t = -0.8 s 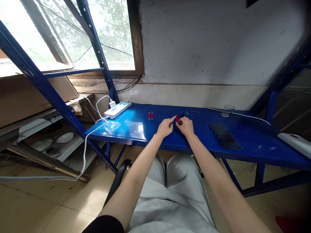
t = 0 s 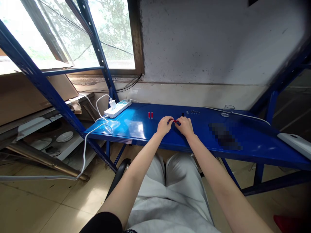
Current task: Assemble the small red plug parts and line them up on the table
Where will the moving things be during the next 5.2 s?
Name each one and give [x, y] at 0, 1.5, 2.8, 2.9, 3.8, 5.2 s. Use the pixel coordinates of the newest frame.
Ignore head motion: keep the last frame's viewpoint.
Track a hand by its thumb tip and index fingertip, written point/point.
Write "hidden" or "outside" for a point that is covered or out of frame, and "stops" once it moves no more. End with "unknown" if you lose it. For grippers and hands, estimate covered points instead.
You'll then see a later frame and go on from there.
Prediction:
red plug: [174, 120] [156, 113] stops
left hand: [172, 120]/[173, 119] [153, 113]/[156, 113] [152, 113]/[156, 113] [152, 113]/[156, 113] [174, 115]/[177, 111] [169, 118]/[169, 117]
right hand: [176, 122]/[177, 124] [176, 121]/[175, 123] [177, 121]/[176, 123] [177, 121]/[176, 123] [189, 119]/[188, 119] [182, 121]/[183, 119]

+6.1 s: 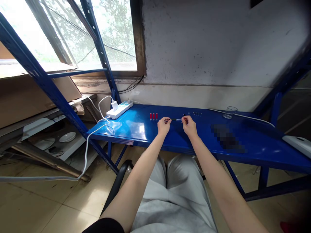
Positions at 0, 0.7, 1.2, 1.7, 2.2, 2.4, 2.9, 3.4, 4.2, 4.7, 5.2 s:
black plug sleeve: [169, 120] [169, 119] [171, 120] [173, 121] [173, 121] [173, 121] [174, 120] [164, 113] [161, 116] stops
metal plug insert: [178, 120] [178, 119] [179, 119] [178, 121] [178, 121] [178, 121] [178, 120] [164, 117] [160, 119] stops
left hand: [171, 120]/[171, 119] [169, 120]/[169, 119] [170, 119]/[170, 118] [175, 121]/[174, 120] [176, 121]/[175, 120] [176, 122]/[175, 121] [177, 121]/[176, 120] [166, 113]/[166, 112] [161, 116]/[161, 115] stops

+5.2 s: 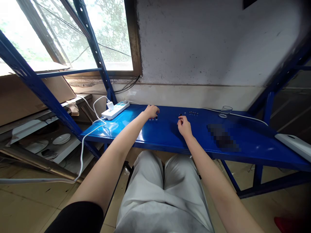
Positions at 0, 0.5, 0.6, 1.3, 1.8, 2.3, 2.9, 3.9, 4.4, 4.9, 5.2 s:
black plug sleeve: [180, 115] [180, 115] [180, 115] [180, 116] [168, 119] [166, 120] [167, 119] [170, 120] [171, 119] [163, 114] [161, 116]
metal plug insert: [185, 114] [185, 114] [185, 114] [185, 114] [185, 114] [184, 112] [175, 117] [176, 119] [175, 119] [162, 118] [160, 119]
left hand: [157, 116]/[159, 114] [175, 117]/[178, 111] [177, 120]/[180, 112] [178, 117]/[179, 117] [170, 120]/[170, 119] [168, 120]/[168, 119] [167, 120]/[167, 119] [169, 120]/[169, 118] [173, 118]/[173, 117] [161, 113]/[164, 114] [157, 115]/[161, 115]
right hand: [180, 120]/[178, 118] [190, 121]/[188, 118] [190, 121]/[188, 118] [185, 123]/[184, 120] [179, 121]/[182, 118] [181, 119]/[181, 117] [181, 117]/[179, 118] [179, 117]/[178, 119] stops

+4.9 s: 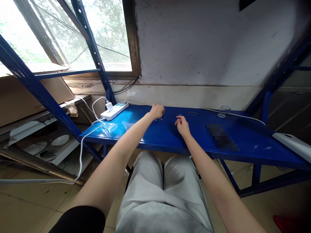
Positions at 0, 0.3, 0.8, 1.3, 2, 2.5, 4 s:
left hand: [160, 114]/[163, 114] [156, 115]/[160, 116] [156, 115]/[160, 115] [161, 112]/[162, 110] [157, 118]/[159, 124] [157, 118]/[159, 124] [161, 118]/[158, 113]
right hand: [178, 119]/[176, 118] [178, 120]/[176, 118] [178, 120]/[176, 118] [178, 120]/[176, 118] [177, 119]/[175, 121] [177, 119]/[175, 121] [174, 121]/[174, 125]

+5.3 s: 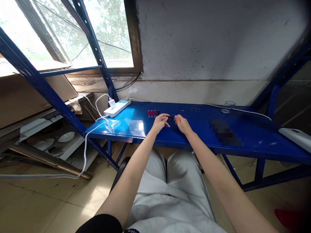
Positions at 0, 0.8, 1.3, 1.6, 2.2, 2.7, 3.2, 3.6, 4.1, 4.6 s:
black plug sleeve: [170, 117] [170, 117] [169, 118] [169, 117] [166, 115] [167, 119] [171, 120] [175, 115] [179, 112] [179, 111]
metal plug insert: [173, 118] [173, 117] [172, 117] [172, 117] [173, 115] [169, 116] [171, 118] [176, 115] [180, 112] [183, 110]
left hand: [168, 117]/[169, 116] [167, 116]/[168, 119] [167, 115]/[166, 121] [166, 114]/[165, 122] [163, 112]/[164, 119] [169, 117]/[169, 118] [170, 119]/[171, 117] [168, 117]/[169, 117] [165, 116]/[167, 117] [159, 114]/[160, 114]
right hand: [176, 116]/[175, 122] [174, 117]/[175, 121] [174, 117]/[174, 122] [174, 117]/[174, 121] [178, 115]/[177, 119] [172, 119]/[173, 119] [170, 122]/[172, 124] [174, 117]/[176, 119] [178, 114]/[180, 115] [180, 115]/[181, 115]

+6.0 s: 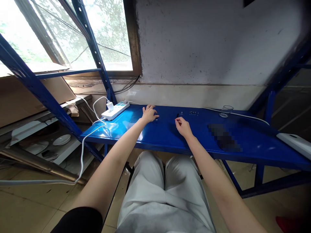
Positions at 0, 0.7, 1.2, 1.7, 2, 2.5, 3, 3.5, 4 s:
black plug sleeve: [156, 116] [169, 118] [169, 120] stops
metal plug insert: [156, 120] [174, 119] [173, 120] [172, 120] stops
left hand: [158, 115]/[157, 115] [169, 116]/[170, 115] [167, 120]/[168, 120] [167, 120]/[168, 119] [167, 120]/[168, 119] [166, 120]/[167, 118] [165, 120]/[166, 118] [167, 120]/[168, 119] [165, 118]/[166, 122]

